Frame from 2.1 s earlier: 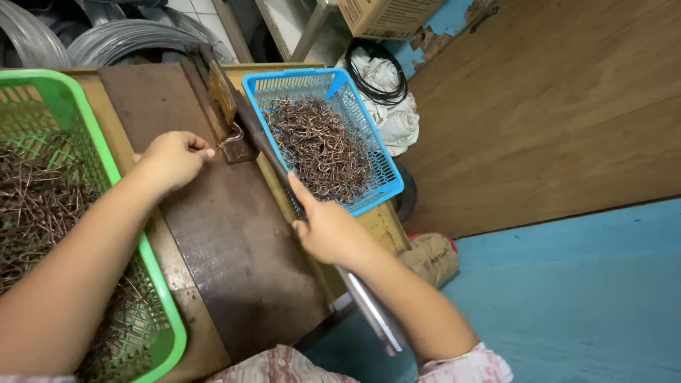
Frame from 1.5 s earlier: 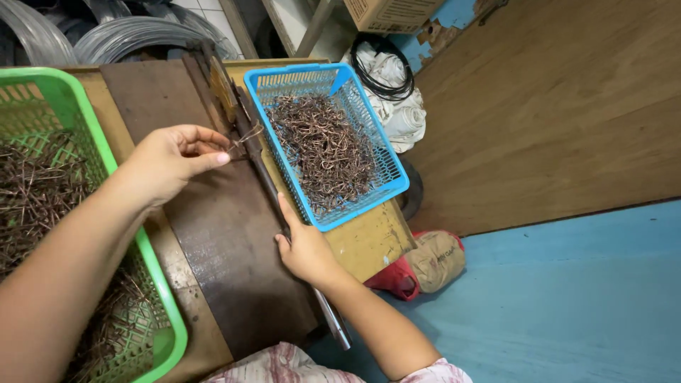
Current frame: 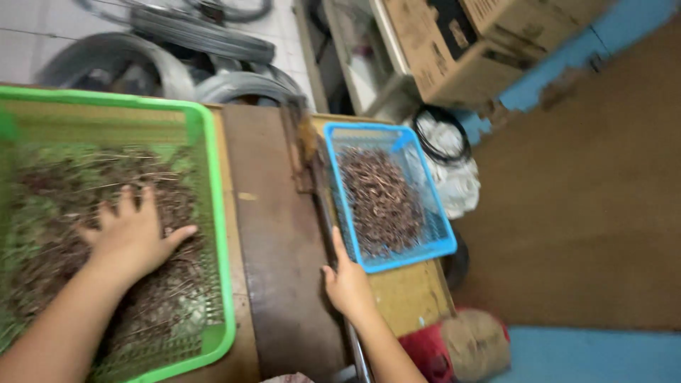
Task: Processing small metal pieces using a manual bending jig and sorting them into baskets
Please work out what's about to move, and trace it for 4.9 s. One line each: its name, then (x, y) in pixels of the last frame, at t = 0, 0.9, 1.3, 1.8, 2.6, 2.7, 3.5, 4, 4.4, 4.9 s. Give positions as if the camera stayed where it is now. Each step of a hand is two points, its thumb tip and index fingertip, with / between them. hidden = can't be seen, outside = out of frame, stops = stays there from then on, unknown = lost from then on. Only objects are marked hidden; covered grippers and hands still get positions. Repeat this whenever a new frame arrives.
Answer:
long steel bending lever: (333, 250) (335, 236) (338, 239) (337, 240) stops
left hand: (198, 225)/(146, 184) (207, 245)/(181, 205) (181, 239)/(184, 216) (162, 227)/(174, 178) (158, 215)/(165, 156) (182, 209)/(183, 187) (197, 211)/(213, 200) (193, 221)/(177, 191) (206, 219)/(204, 208) (248, 218)/(251, 211)

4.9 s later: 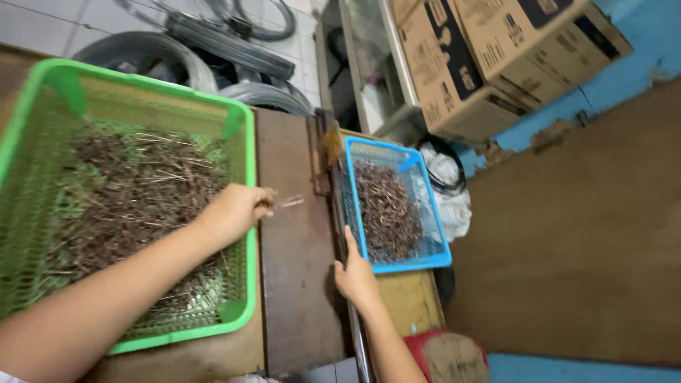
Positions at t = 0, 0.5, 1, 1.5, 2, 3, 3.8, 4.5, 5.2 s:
long steel bending lever: (343, 243) (350, 245) (364, 247) (362, 244) (356, 242) (349, 240) (349, 250) (343, 245) (342, 245)
small copper wire piece: (288, 202) (307, 180) (303, 170) (311, 171) (318, 170) (327, 171) (327, 169) hidden hidden
left hand: (270, 211)/(273, 206) (291, 184)/(293, 180) (289, 175)/(289, 169) (302, 174)/(303, 167) (310, 172)/(313, 168) (315, 175)/(318, 170) (391, 246)/(391, 224) stops
right hand: (336, 265)/(348, 227) (344, 270)/(355, 229) (357, 265)/(364, 223) (353, 265)/(362, 223) (349, 268)/(358, 227) (345, 271)/(354, 233) (340, 269)/(352, 262) (338, 276)/(348, 261) (339, 275)/(347, 263)

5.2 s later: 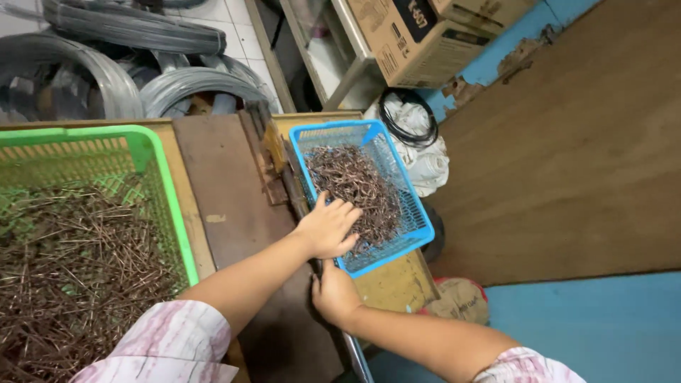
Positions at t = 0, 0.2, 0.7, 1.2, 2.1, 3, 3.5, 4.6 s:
long steel bending lever: (312, 245) (312, 247) (313, 251) (312, 253) (309, 248) (309, 251) (333, 259) (312, 244)
small copper wire piece: hidden hidden hidden (264, 169) (270, 171) (269, 172) (272, 180) (294, 195)
left hand: (358, 238)/(359, 212) (356, 239)/(359, 214) (351, 229)/(349, 205) (258, 170)/(256, 165) (263, 170)/(261, 168) (260, 174)/(258, 171) (262, 183)/(262, 177) (280, 213)/(276, 203)
right hand: (316, 277)/(322, 261) (315, 279)/(321, 265) (311, 279)/(320, 264) (312, 283)/(315, 241) (311, 284)/(313, 242) (311, 288)/(314, 244) (327, 281)/(326, 226) (317, 284)/(318, 242)

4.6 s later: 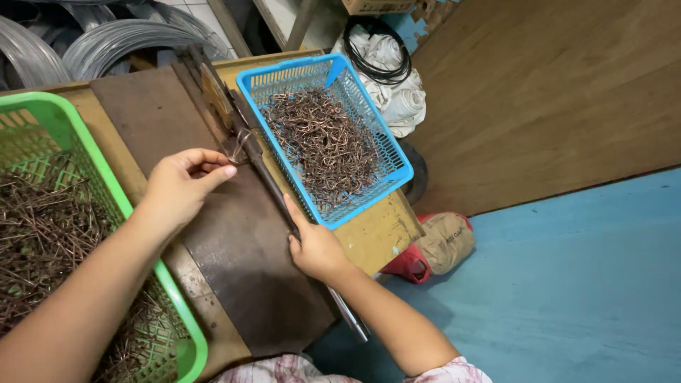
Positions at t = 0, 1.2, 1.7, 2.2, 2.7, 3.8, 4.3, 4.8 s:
long steel bending lever: (280, 199) (282, 202) (288, 189) stops
small copper wire piece: hidden hidden hidden hidden hidden outside (16, 229) (103, 245)
left hand: (235, 170)/(229, 160) (227, 250)/(224, 216) (129, 268)/(51, 236) (139, 278)/(68, 234) (79, 284)/(74, 256) outside (15, 240)/(15, 220) (102, 249)/(82, 220)
right hand: (292, 240)/(286, 197) (286, 238)/(287, 193) (294, 225)/(292, 181) stops

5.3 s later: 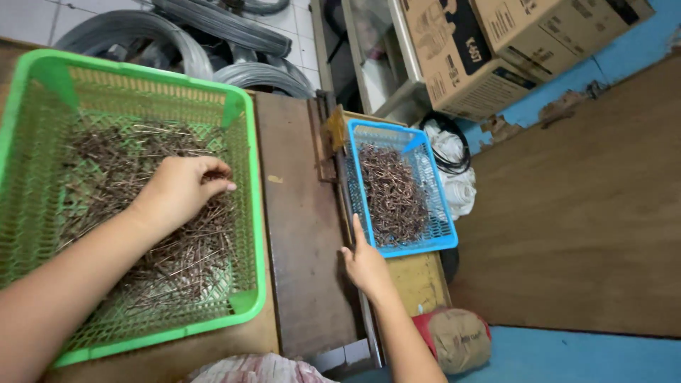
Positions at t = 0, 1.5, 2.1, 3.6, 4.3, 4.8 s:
long steel bending lever: (350, 228) (363, 221) (358, 216) (355, 226) (350, 225) (348, 225)
small copper wire piece: (231, 182) (315, 151) (330, 152) (333, 151) hidden hidden
left hand: (225, 187)/(226, 176) (299, 154)/(300, 153) (315, 154)/(318, 148) (404, 236)/(396, 207) (399, 238)/(394, 207) (397, 236)/(395, 208)
right hand: (343, 251)/(354, 216) (356, 250)/(364, 212) (352, 251)/(360, 213) (347, 252)/(358, 253) (342, 256)/(349, 248) (344, 253)/(350, 249)

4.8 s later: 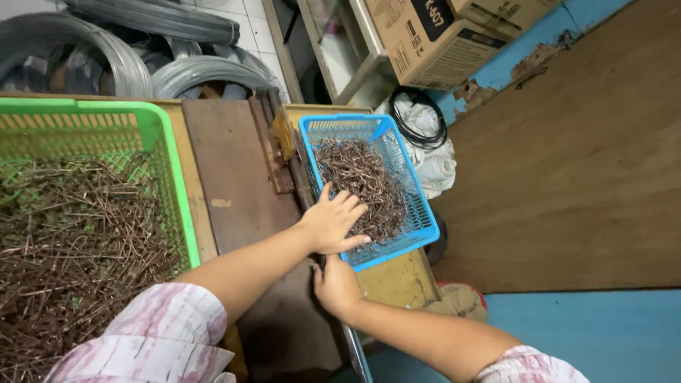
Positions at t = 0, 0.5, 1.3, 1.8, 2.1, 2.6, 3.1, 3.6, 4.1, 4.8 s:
long steel bending lever: (316, 234) (315, 236) (315, 239) (320, 244) (318, 245) (340, 246) (323, 243) (319, 237) (316, 232) (314, 233)
small copper wire piece: hidden hidden hidden (280, 155) (282, 165) (286, 183) (305, 177) (314, 175) hidden hidden
left hand: (369, 241)/(365, 208) (370, 241)/(366, 209) (355, 222)/(353, 203) (274, 155)/(271, 150) (268, 150)/(266, 152) (273, 182)/(267, 178) (287, 194)/(286, 188) (297, 198)/(291, 190) (212, 223)/(201, 224) (287, 266)/(256, 154)
right hand: (316, 265)/(323, 259) (318, 266)/(321, 256) (313, 266)/(321, 255) (316, 275)/(320, 230) (315, 274)/(317, 231) (333, 270)/(334, 213) (323, 279)/(326, 233) (320, 274)/(323, 231) stops

